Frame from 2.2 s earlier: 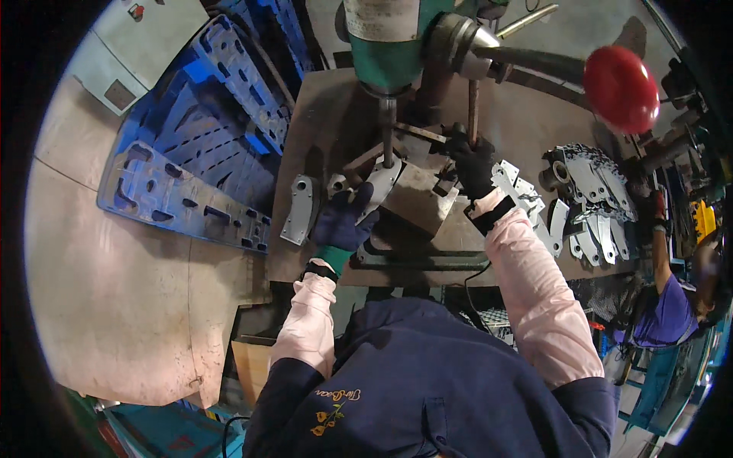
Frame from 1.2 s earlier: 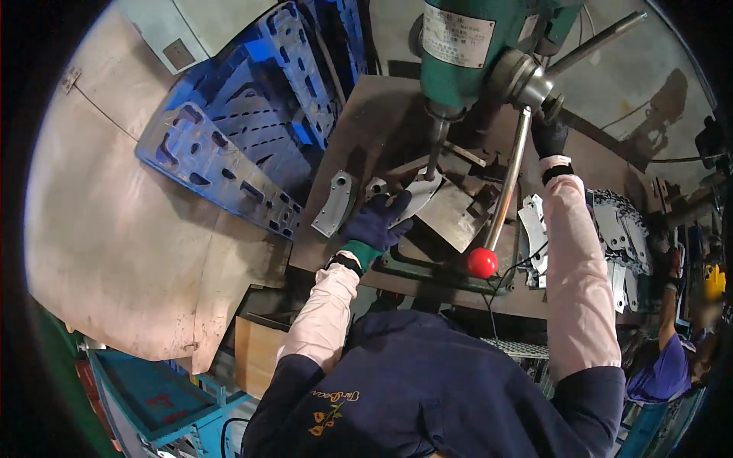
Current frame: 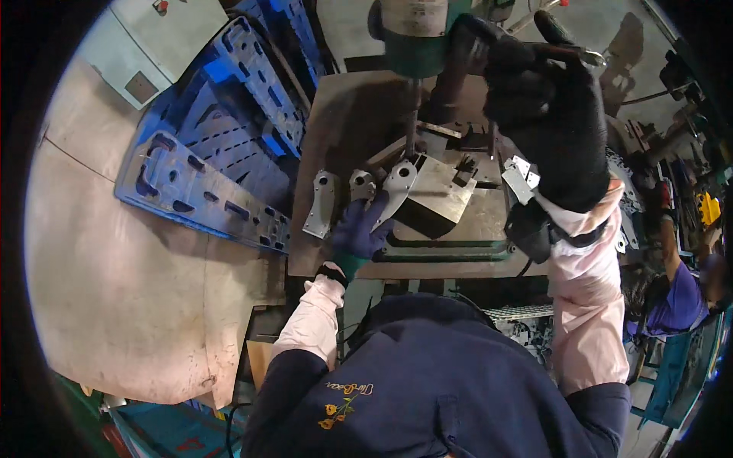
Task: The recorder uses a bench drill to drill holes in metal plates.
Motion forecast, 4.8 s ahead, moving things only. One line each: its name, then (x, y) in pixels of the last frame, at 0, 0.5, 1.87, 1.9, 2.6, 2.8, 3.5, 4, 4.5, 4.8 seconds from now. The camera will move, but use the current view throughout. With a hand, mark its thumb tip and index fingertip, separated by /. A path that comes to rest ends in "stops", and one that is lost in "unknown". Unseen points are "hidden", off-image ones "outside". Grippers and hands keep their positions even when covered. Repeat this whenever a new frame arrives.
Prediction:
curved metal plate with holes: (394, 191) (318, 202) stops
curved metal plate with holes: hidden hidden (515, 188) (512, 187) (471, 239) (433, 224) (403, 177) stops
left hand: (390, 225)/(383, 194) (330, 227)/(312, 206) (330, 237)/(304, 215) (330, 240)/(305, 217) (453, 270)/(456, 216) (423, 251)/(412, 211) (405, 200)/(388, 173) stops
right hand: (543, 27)/(471, 25) (552, 27)/(472, 26) (514, 214)/(523, 204) (513, 212)/(521, 204) (507, 234)/(496, 226) (477, 178)/(468, 175) (562, 37)/(493, 31) (552, 79)/(484, 65) (472, 158)/(445, 169) (449, 162)/(437, 157)

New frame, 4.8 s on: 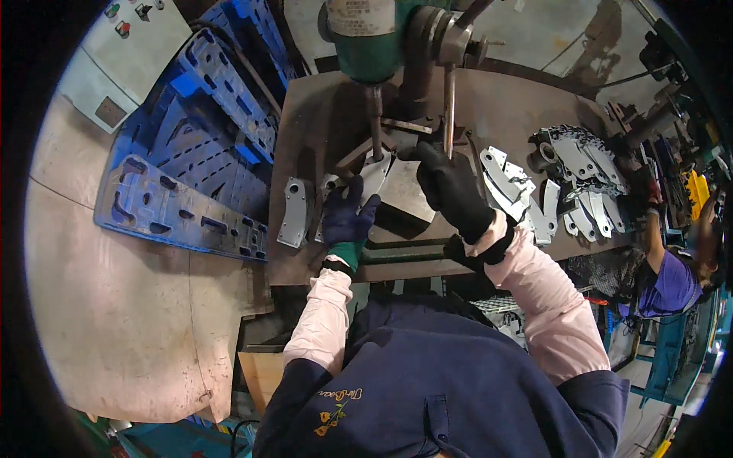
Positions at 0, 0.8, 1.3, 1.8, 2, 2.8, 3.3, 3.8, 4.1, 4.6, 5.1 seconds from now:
curved metal plate with holes: (373, 176) (372, 177) (373, 176) (374, 177) (373, 179) (374, 177) (319, 216) (298, 205) (290, 210) stops
left hand: (377, 203)/(357, 179) (374, 205)/(356, 179) (375, 204)/(357, 178) (375, 203)/(358, 176) (374, 206)/(357, 178) (374, 202)/(360, 177) (325, 245)/(303, 224) (311, 229)/(287, 212) (308, 235)/(281, 217) (307, 247)/(273, 231) (332, 253)/(324, 231)
right hand: (414, 162)/(402, 158) (433, 131)/(438, 123) (440, 125)/(444, 113) (469, 62)/(469, 50) (454, 95)/(453, 83) (488, 36)/(446, 49) (532, 33)/(447, 27) (539, 44)/(470, 48) (527, 135)/(512, 134) (514, 202)/(513, 191) (500, 199)/(500, 196)

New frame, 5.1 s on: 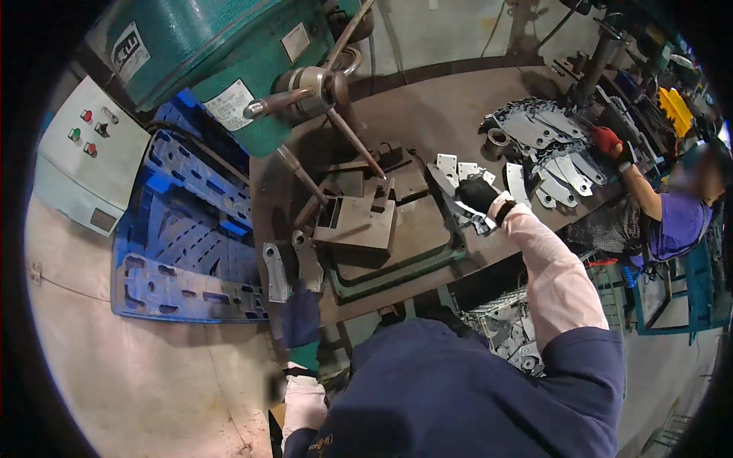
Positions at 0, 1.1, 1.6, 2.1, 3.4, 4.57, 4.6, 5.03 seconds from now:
three-spoke drill feed handle with red knob: (315, 93) (315, 93) (314, 88) (316, 90) (351, 78) (361, 74) (359, 77) (360, 71)
curved metal plate with holes: (448, 188) (324, 236) (326, 225) (325, 224) (325, 224) (324, 227) stops
left hand: (313, 302)/(302, 284) (338, 262)/(317, 236) (338, 250)/(319, 228) stops
right hand: (466, 201)/(465, 198) (360, 162)/(331, 179) (295, 78)/(266, 104) (314, 175)/(288, 177) (355, 161)/(356, 162) (368, 113)/(367, 108) (368, 106)/(369, 102) (375, 126)/(374, 118)

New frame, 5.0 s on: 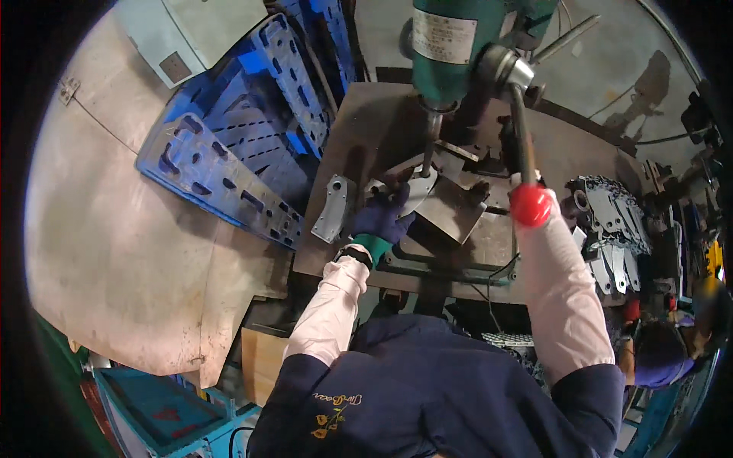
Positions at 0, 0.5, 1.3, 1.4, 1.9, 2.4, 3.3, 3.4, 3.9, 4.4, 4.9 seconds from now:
curved metal plate with holes: (417, 191) (417, 191) (375, 212) (340, 207) (334, 203) (333, 199) (333, 207) stops
curved metal plate with holes: hidden hidden hidden hidden (533, 232) (533, 232) (527, 235) (527, 258) (416, 213) (415, 203) (419, 188)
left hand: (411, 218)/(408, 184) (412, 216)/(405, 183) (369, 247)/(359, 216) (349, 243)/(332, 216) (339, 233)/(321, 212) (341, 226)/(321, 203) (433, 265)/(436, 241) (453, 276)/(462, 252) (435, 249)/(433, 236) (411, 236)/(403, 203) (411, 218)/(408, 186)
right hand: (506, 129)/(508, 122) (474, 160)/(463, 160) (561, 63)/(510, 49) (558, 64)/(504, 49) (575, 84)/(529, 83) (548, 246)/(556, 238) (537, 249)/(539, 251) (535, 260)/(530, 257) (437, 261)/(431, 249) (480, 226)/(467, 219) (586, 77)/(531, 67)

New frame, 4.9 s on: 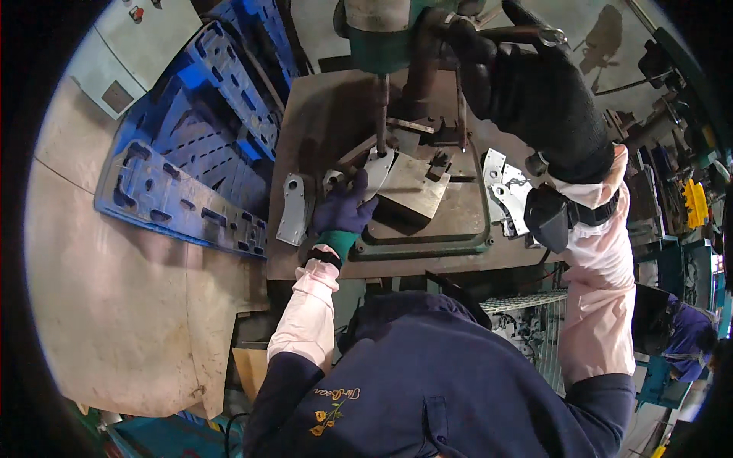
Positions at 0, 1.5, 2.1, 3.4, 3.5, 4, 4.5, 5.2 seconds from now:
curved metal plate with holes: (377, 172) (377, 173) (375, 174) (375, 174) (377, 172) (366, 213) (334, 196) (331, 200)
left hand: (374, 204)/(364, 172) (374, 204)/(361, 171) (369, 206)/(359, 174) (372, 204)/(362, 169) (371, 205)/(360, 171) (362, 247)/(350, 216) (344, 222)/(325, 199) (343, 230)/(321, 212)
right hand: (532, 24)/(469, 21) (442, 115)/(435, 120) (445, 105)/(440, 106) (437, 128)/(417, 132) (472, 94)/(437, 90) (502, 10)/(475, 15) (509, 18)/(449, 25) (538, 248)/(547, 238)

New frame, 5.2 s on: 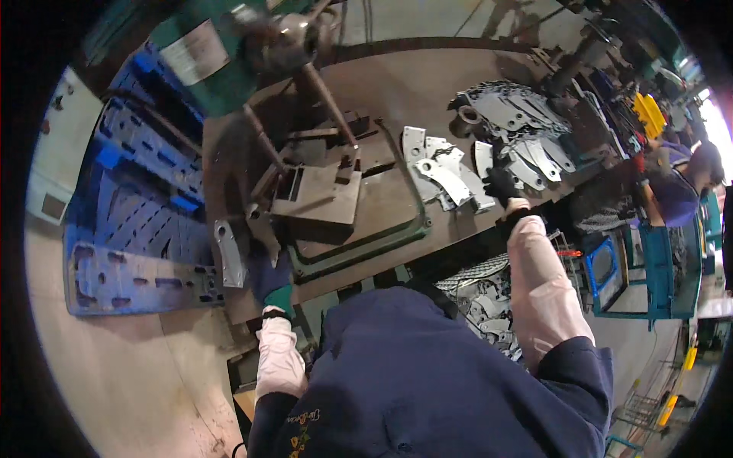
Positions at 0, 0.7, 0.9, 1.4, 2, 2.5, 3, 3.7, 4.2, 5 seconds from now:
three-spoke drill feed handle with red knob: (291, 41) (291, 41) (291, 41) (291, 41) (291, 41) (285, 38) (294, 40) (303, 37) (321, 36) (328, 40)
curved metal plate with holes: (483, 161) (485, 165) (483, 157) (460, 219) (303, 232) (283, 198) stops
left hand: (284, 254)/(259, 244) (268, 303)/(242, 290) (272, 301)/(249, 285) (391, 262)/(402, 214) (318, 262)/(293, 235) (303, 218)/(277, 198) stops
right hand: (490, 211)/(498, 198) (483, 191)/(490, 189) (483, 169)/(489, 164) (436, 203)/(433, 204) (333, 143)/(312, 147) outside/(240, 56) outside/(210, 36) (289, 131)/(256, 172) (312, 146)/(303, 151) (331, 114)/(333, 113)

